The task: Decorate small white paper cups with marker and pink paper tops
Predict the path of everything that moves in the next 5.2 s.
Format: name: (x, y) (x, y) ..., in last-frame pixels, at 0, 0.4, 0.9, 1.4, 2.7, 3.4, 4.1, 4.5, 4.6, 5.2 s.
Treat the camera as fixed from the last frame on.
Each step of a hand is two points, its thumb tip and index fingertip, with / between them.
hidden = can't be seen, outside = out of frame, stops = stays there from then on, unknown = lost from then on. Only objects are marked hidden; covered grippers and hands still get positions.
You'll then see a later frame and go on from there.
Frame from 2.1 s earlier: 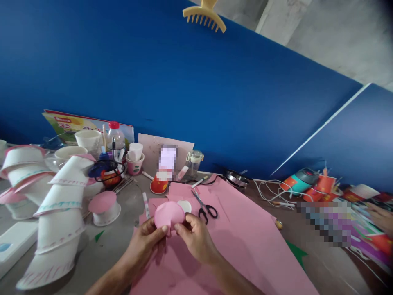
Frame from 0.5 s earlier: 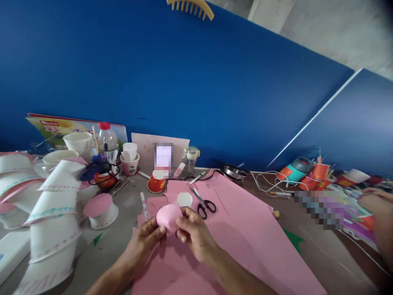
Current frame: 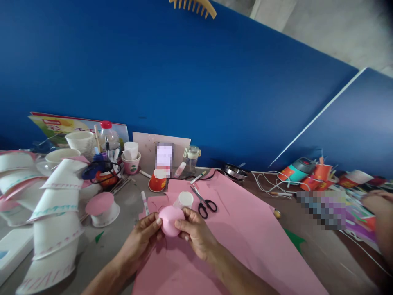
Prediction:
pink paper circle: (171, 220) (173, 234) (170, 245) (173, 232) (173, 230) (170, 226) (169, 228) (170, 228) (170, 228) (169, 224)
left hand: (165, 219)/(163, 226) (168, 221)/(161, 237) (174, 226)/(159, 240) (172, 223)/(165, 234) (171, 221)/(162, 234) (169, 218)/(165, 228) (167, 221)/(165, 231) (170, 223)/(169, 228) (171, 223)/(169, 226) (167, 217)/(162, 227)
right hand: (173, 222)/(180, 220) (176, 216)/(184, 223) (167, 230)/(176, 234) (169, 222)/(178, 231) (174, 217)/(185, 229) (174, 218)/(178, 227) (172, 222)/(174, 227) (174, 220)/(178, 228) stops

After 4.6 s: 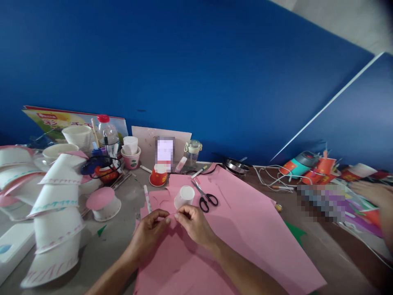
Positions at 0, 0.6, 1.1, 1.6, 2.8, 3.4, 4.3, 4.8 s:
pink paper circle: (172, 222) (171, 218) (170, 212) (169, 212) (166, 207) (170, 213) (170, 209) (166, 208)
left hand: (172, 217)/(171, 220) (168, 212)/(164, 221) (160, 207)/(154, 217) (162, 208)/(159, 213) (164, 209)/(159, 218) (170, 216)/(170, 213) (168, 216)/(168, 210) (166, 211)/(164, 207)
right hand: (176, 214)/(180, 222) (176, 213)/(182, 221) (176, 211)/(181, 215) (177, 213)/(181, 216) (177, 212)/(179, 211) (177, 210)/(181, 214) (165, 221)/(168, 224) (208, 195)/(207, 193)

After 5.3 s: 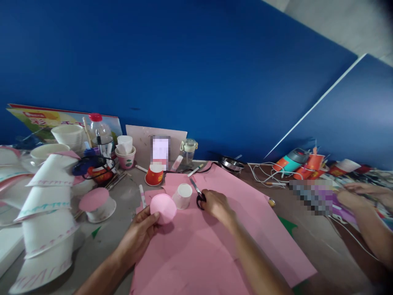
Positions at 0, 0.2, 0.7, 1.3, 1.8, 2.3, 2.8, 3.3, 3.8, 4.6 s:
pink paper circle: (163, 209) (161, 207) (158, 205) (154, 202) stops
black-handled scissors: (199, 193) (202, 191) (193, 208) (185, 217) (186, 220) (182, 217) (179, 219) stops
left hand: (161, 212)/(162, 208) (161, 210)/(160, 208) (157, 206)/(157, 204) (153, 205)/(152, 203) (153, 205)/(153, 202) (156, 206)/(155, 205) (156, 206)/(155, 205) (155, 205)/(155, 205) (157, 207)/(156, 208) (156, 205)/(154, 209)
right hand: (203, 202)/(202, 200) (206, 197)/(204, 193) (201, 230)/(184, 216) (185, 230)/(179, 224) (189, 232)/(179, 227) (183, 233)/(175, 224) (178, 235)/(172, 224) (177, 229)/(172, 227) (175, 227)/(172, 226) (176, 231)/(172, 225)

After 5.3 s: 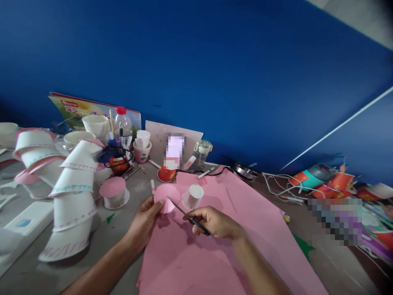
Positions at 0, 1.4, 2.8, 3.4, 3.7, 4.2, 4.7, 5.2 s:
pink paper circle: (167, 198) (171, 201) (178, 206) (178, 205) (178, 205) (188, 198) (199, 188) (198, 189)
black-handled scissors: (189, 216) (225, 188) stops
left hand: (168, 200)/(165, 202) (170, 203)/(173, 202) (179, 215)/(178, 215) (177, 213)/(176, 215) (178, 214)/(178, 213) (179, 214)/(175, 220) (179, 213)/(175, 219) (180, 212)/(176, 208)
right hand: (187, 228)/(181, 221) (221, 197)/(218, 199) (184, 213)/(188, 222) (179, 219)/(183, 223) (182, 215)/(186, 220) (195, 203)/(197, 209) (206, 192)/(210, 196) (202, 194)/(207, 198)

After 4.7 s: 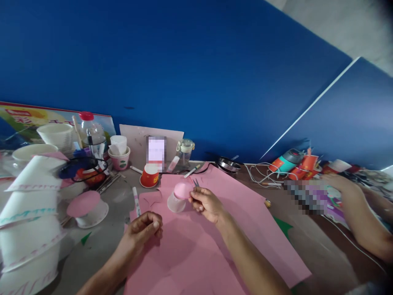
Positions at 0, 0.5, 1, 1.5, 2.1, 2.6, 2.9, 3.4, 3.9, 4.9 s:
pink paper circle: (182, 190) (182, 191) (180, 193) (180, 193) (190, 184) (180, 186) (180, 187) (189, 188) (187, 191) (182, 197)
small white paper cup: (176, 203) (176, 203) (176, 203) (181, 204) (179, 206) (185, 211) (182, 208) (160, 187) (159, 189) (148, 191)
left hand: (161, 220)/(158, 227) (163, 218)/(160, 214) (180, 205)/(169, 183) (181, 203)/(171, 183) (177, 208)/(178, 192) (180, 212)/(187, 199) (179, 208)/(183, 200) (164, 189)/(156, 179) (164, 201)/(160, 183) (177, 199)/(170, 208)
right hand: (190, 193)/(195, 196) (186, 195)/(192, 199) (185, 197)/(189, 201) (187, 192)/(191, 198) (193, 184)/(199, 192) (182, 191)/(190, 201) (192, 184)/(187, 188) (194, 186)/(193, 183) unknown

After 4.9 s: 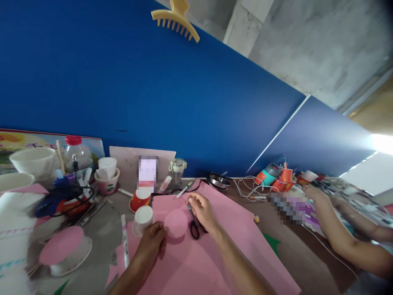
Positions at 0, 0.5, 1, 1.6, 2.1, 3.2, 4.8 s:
pink paper circle: (176, 223) (176, 227) (175, 224) (175, 225) (176, 225) (176, 236) (176, 236)
pink and white glue stick: (165, 184) (165, 184) (163, 184) (191, 176) (221, 199) (191, 217) hidden
left hand: (171, 225)/(163, 237) (171, 227)/(163, 238) (170, 226)/(163, 235) (170, 229)/(163, 237) (170, 229)/(165, 238) (168, 241)/(170, 236) (170, 244)/(171, 231)
right hand: (189, 197)/(184, 195) (171, 194)/(163, 185) (167, 195)/(159, 186) (184, 190)/(189, 176) (216, 204)/(222, 196) (192, 217)/(190, 212) unknown

